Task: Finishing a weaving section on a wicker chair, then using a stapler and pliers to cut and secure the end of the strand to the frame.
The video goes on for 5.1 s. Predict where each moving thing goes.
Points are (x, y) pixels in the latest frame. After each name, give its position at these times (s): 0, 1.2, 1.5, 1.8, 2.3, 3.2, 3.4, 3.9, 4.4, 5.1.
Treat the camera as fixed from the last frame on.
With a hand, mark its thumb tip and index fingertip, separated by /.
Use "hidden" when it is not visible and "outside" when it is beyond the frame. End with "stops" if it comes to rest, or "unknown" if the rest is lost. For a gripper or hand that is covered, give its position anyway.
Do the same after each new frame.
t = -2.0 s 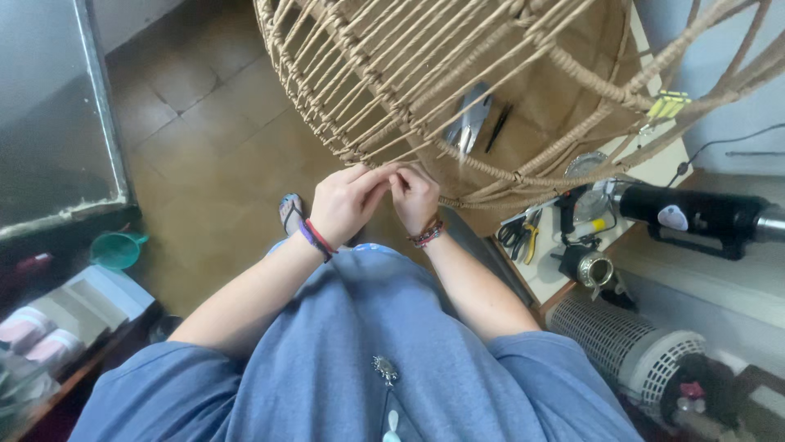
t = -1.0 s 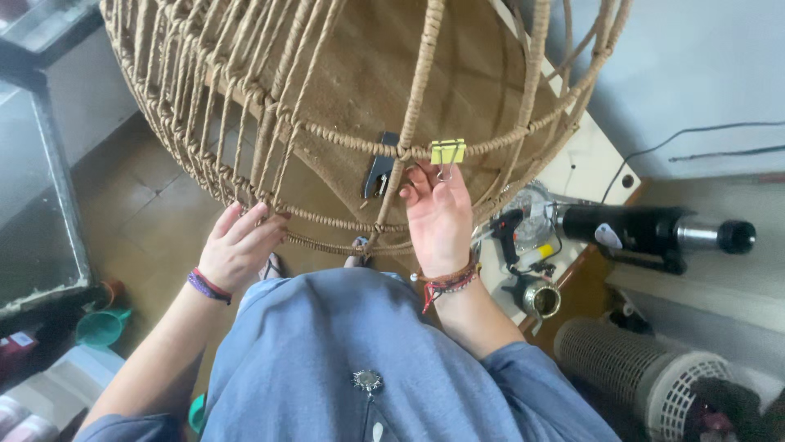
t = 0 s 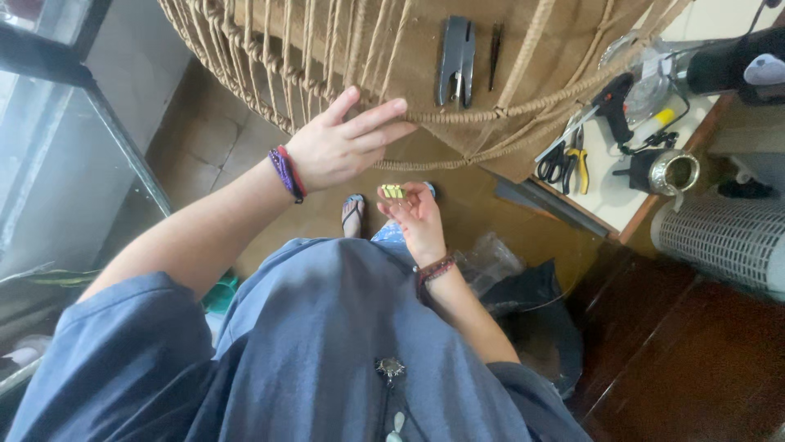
yellow binder clip: (392, 192) (383, 166) (378, 167) (380, 165) (378, 163) (379, 161) (376, 166) stops
yellow and black pliers: (575, 162) (575, 162) (575, 162) (575, 162) (575, 162) (575, 162) (575, 162) (575, 162) (579, 165) (479, 202)
left hand: (385, 139)/(391, 141) (388, 144)/(381, 146) (392, 144)/(386, 143) (390, 148)/(383, 145) (385, 140)/(372, 153) (394, 148)/(393, 151) (401, 154)/(404, 152) (484, 177)/(489, 177) (598, 179)/(602, 172) (437, 207)/(429, 190)
right hand: (391, 206)/(404, 187) (377, 174)/(380, 173) (374, 176)/(376, 174) (373, 173)/(374, 173) (374, 172)/(375, 173) (366, 161)/(372, 157) (396, 181)/(406, 169) (552, 190)/(590, 163) (566, 189)/(589, 171) (494, 220)/(477, 190)

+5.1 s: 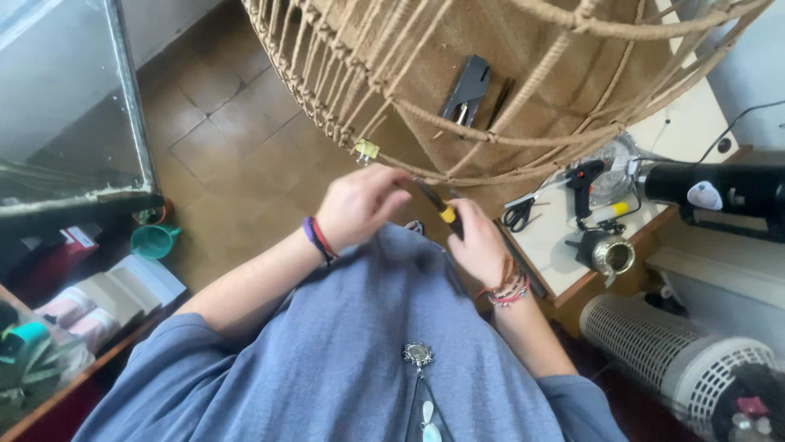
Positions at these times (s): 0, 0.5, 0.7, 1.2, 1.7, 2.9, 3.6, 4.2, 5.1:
yellow and black pliers: (446, 214) (435, 205) (426, 204) (406, 162) (404, 159) (387, 163) (393, 161) (401, 167) (399, 167)
left hand: (410, 195)/(408, 180) (376, 150)/(377, 126) (366, 146)/(366, 142) (365, 141)/(363, 139) (365, 141)/(361, 140) (417, 166)/(429, 146) (429, 160)/(434, 154) (370, 144)/(365, 145) (365, 142)/(362, 143)
right hand: (455, 235)/(448, 203) (440, 231)/(444, 199) (435, 227)/(437, 193) (430, 176)/(427, 156) (426, 179)/(423, 150) (402, 176)/(405, 164) (402, 170)/(403, 154) (410, 188)/(414, 164) (403, 187)/(417, 168)

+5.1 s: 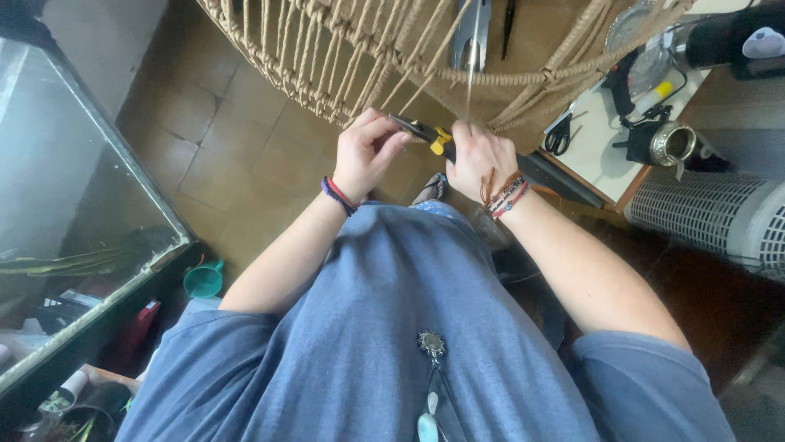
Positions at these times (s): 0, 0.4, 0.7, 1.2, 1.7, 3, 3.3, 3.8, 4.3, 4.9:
yellow and black pliers: (439, 141) (441, 141) (441, 141) (439, 139) (439, 141) (452, 136) (488, 160) (572, 182) (606, 151) (612, 150)
gray-fronted table drawer: (564, 182) (564, 182) (564, 182) (564, 182) (564, 182) (564, 182) (564, 182) (564, 182) (564, 182) (595, 177)
left hand: (410, 133)/(403, 135) (410, 136)/(399, 138) (409, 137)/(398, 139) (407, 132)/(400, 137) (409, 132)/(403, 139) (405, 129)/(403, 125) (421, 121)/(422, 121) (557, 155)/(566, 152) (578, 166)/(590, 149) (579, 132)/(578, 129)
right hand: (449, 160)/(458, 135) (454, 163)/(453, 128) (457, 164)/(453, 127) (454, 160)/(458, 130) (449, 161)/(456, 136) (464, 157)/(463, 124) (491, 182)/(501, 151) (561, 196)/(572, 189) (594, 175)/(624, 155) (576, 214)/(571, 186)

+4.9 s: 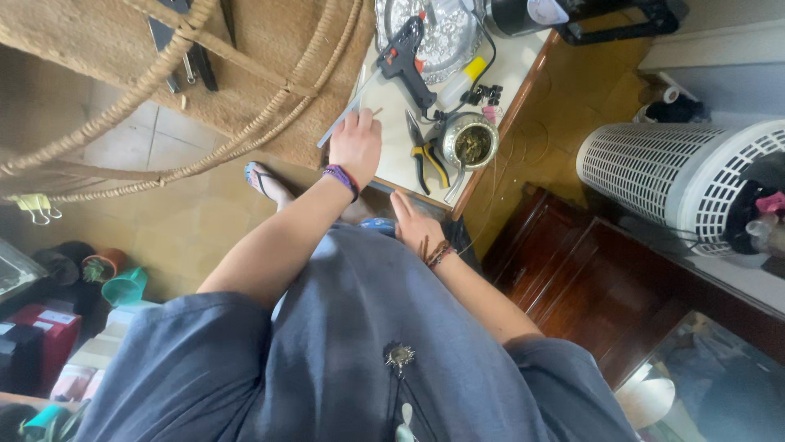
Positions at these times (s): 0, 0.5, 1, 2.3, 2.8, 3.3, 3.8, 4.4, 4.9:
short piece of brown paper cord: (375, 144) (380, 149) hidden hidden hidden (372, 175) (385, 173) (398, 199) (407, 225)
gray-fronted table drawer: (386, 193) (394, 196) (377, 197) (408, 222) stops
left hand: (378, 134)/(373, 132) (374, 156)/(371, 148) (347, 175)/(345, 171) (348, 163)/(345, 157) (357, 155)/(358, 150) (377, 187)/(382, 175) (377, 155)/(381, 186) (391, 194)/(389, 213) (399, 219)/(399, 228)
right hand: (398, 228)/(391, 194) (400, 230)/(404, 192) (394, 232)/(399, 203) (369, 200)/(399, 187) (369, 215)/(376, 194) (388, 191)/(385, 182) (401, 178)/(396, 180) (412, 196)/(406, 198) (412, 227)/(414, 226)

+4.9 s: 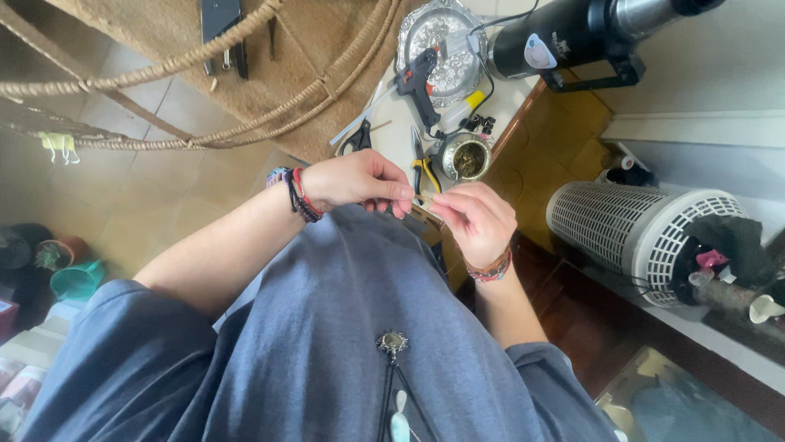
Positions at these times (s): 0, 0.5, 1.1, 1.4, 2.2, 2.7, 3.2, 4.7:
short piece of brown paper cord: (423, 199) (417, 196) (410, 208) (411, 204) (405, 187) (405, 196) (398, 201) (403, 188)
left hand: (414, 197)/(411, 207) (408, 189)/(405, 193) (406, 204)/(402, 211) (405, 210)/(401, 210) (402, 186)/(398, 186) (404, 198)/(398, 203) (397, 206)/(388, 209) (400, 192)/(396, 189)
right hand: (429, 198)/(432, 197) (431, 193)/(427, 195) (417, 203)/(424, 204) (420, 202)/(426, 205) (412, 190)/(411, 192) (408, 201)/(414, 210) (400, 200)/(404, 207) (410, 184)/(418, 172)

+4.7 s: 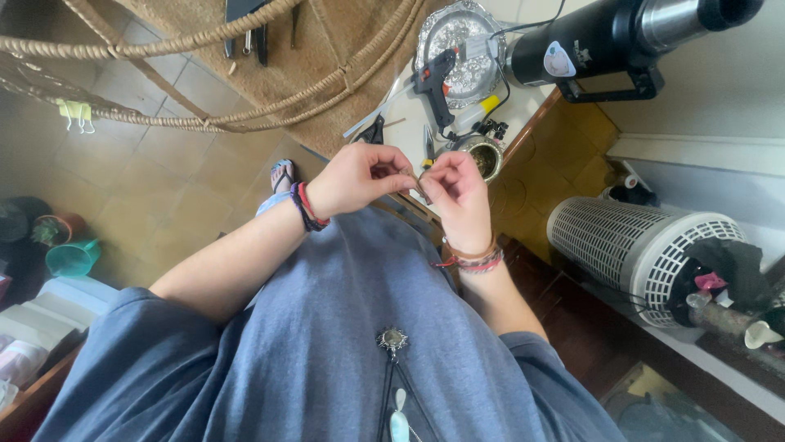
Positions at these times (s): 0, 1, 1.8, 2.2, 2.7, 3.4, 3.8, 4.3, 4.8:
short piece of brown paper cord: (417, 182) (406, 184) (407, 174) (404, 186) (393, 182) (361, 171) (341, 164) (292, 158) (301, 174)
left hand: (414, 185)/(410, 182) (403, 193)/(399, 191) (403, 190)/(404, 188) (397, 195)/(396, 204) (412, 198)/(398, 212) (370, 189)/(359, 218) (341, 178)/(330, 205) (300, 170)/(292, 192) (300, 150)/(282, 164)
right hand: (424, 178)/(433, 167) (416, 188)/(417, 192) (412, 171)/(413, 181) (417, 167)/(424, 191) (402, 166)/(417, 188) (369, 156)/(376, 162) (354, 139)/(368, 161) (286, 138)/(305, 139) (312, 143)/(320, 156)

